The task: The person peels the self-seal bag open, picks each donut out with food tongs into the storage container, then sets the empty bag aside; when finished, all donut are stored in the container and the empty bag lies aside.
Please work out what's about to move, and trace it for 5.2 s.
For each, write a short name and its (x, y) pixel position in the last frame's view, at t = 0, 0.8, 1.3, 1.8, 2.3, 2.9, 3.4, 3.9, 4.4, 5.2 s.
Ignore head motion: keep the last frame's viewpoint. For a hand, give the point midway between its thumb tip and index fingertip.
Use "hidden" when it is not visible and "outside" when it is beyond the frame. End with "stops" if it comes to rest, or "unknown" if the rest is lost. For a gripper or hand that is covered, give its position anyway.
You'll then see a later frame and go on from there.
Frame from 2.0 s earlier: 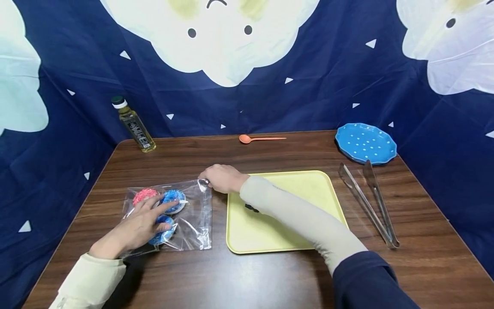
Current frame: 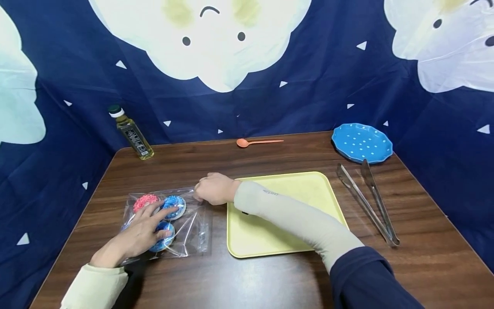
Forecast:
right hand: (201, 196) (209, 198) (208, 202) (212, 206) (206, 218) (203, 233) (208, 232) (208, 238) (217, 252) (268, 232)

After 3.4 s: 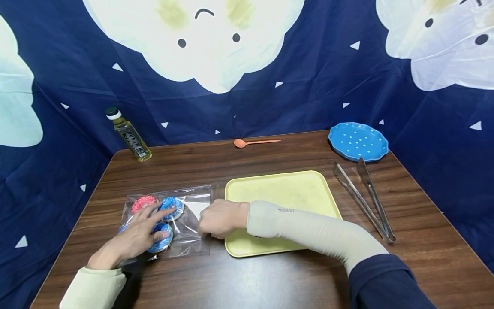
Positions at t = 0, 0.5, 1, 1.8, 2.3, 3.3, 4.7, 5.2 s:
metal food tongs: (367, 201) (367, 201) (367, 201) (367, 201) (367, 201) (367, 201) (366, 198) (350, 184)
left hand: (165, 224) (165, 224) (165, 216) (161, 217) (155, 211) stops
right hand: (206, 232) (205, 237) (214, 251) (265, 231) (287, 216) (346, 191) (368, 211) (350, 196)

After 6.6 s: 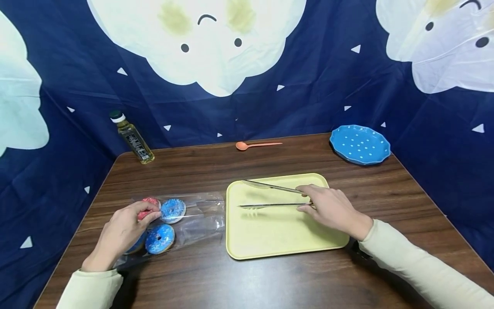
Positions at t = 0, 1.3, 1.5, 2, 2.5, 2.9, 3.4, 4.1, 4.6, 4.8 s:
metal food tongs: (287, 197) (255, 202) (251, 204) (234, 206) (223, 204) (213, 204) (210, 202) (217, 205) (222, 205) (229, 204)
blue frosted donut: (173, 210) (173, 210) (173, 210) (173, 210) (173, 210) (173, 210) (170, 210) (182, 211) (190, 210) (196, 208)
right hand: (290, 199) (263, 204) (259, 206) (242, 208) (232, 208) (223, 208) (215, 203) (224, 207) (226, 207) (234, 206)

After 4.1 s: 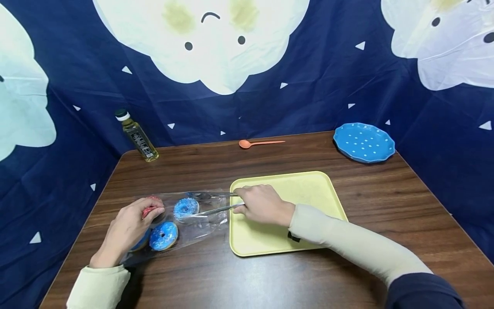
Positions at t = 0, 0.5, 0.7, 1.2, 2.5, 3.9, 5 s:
metal food tongs: (221, 203) (225, 203) (232, 202) (250, 200) (295, 191) (292, 186) (253, 201)
blue frosted donut: (186, 209) (194, 208) (200, 206) (216, 201) (260, 187) stops
right hand: (228, 205) (229, 205) (237, 204) (257, 203) (299, 195) (296, 190) (262, 203)

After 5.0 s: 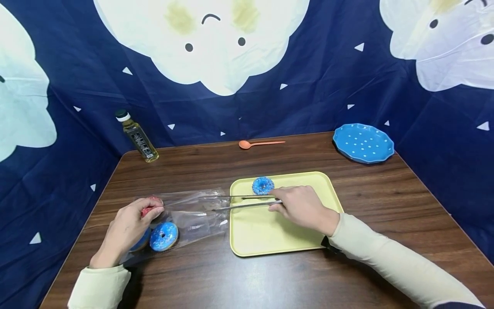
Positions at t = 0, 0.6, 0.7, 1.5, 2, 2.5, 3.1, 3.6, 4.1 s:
metal food tongs: (253, 202) (241, 210) (239, 211) (224, 215) (208, 217) (212, 217) (215, 216) (216, 216) (222, 214)
blue frosted donut: (164, 236) (164, 236) (164, 236) (164, 236) (164, 236) (162, 237) (172, 232) (177, 229) (186, 226)
right hand: (262, 203) (247, 210) (246, 210) (229, 214) (213, 217) (217, 216) (219, 216) (216, 216) (224, 217)

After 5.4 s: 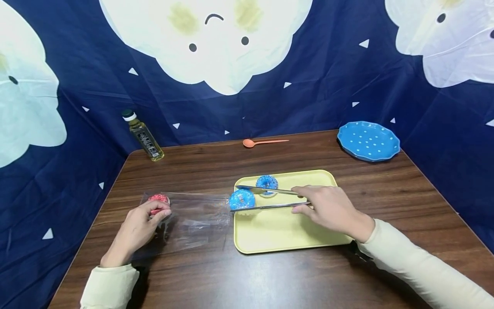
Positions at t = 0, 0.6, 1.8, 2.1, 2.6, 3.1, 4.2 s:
metal food tongs: (278, 199) (313, 189) (337, 189) (337, 189) (337, 187) (331, 184) (285, 196)
blue frosted donut: (242, 201) (275, 184) (302, 183) stops
right hand: (286, 200) (321, 196) (343, 195) (343, 194) (344, 191) (339, 189) (294, 199)

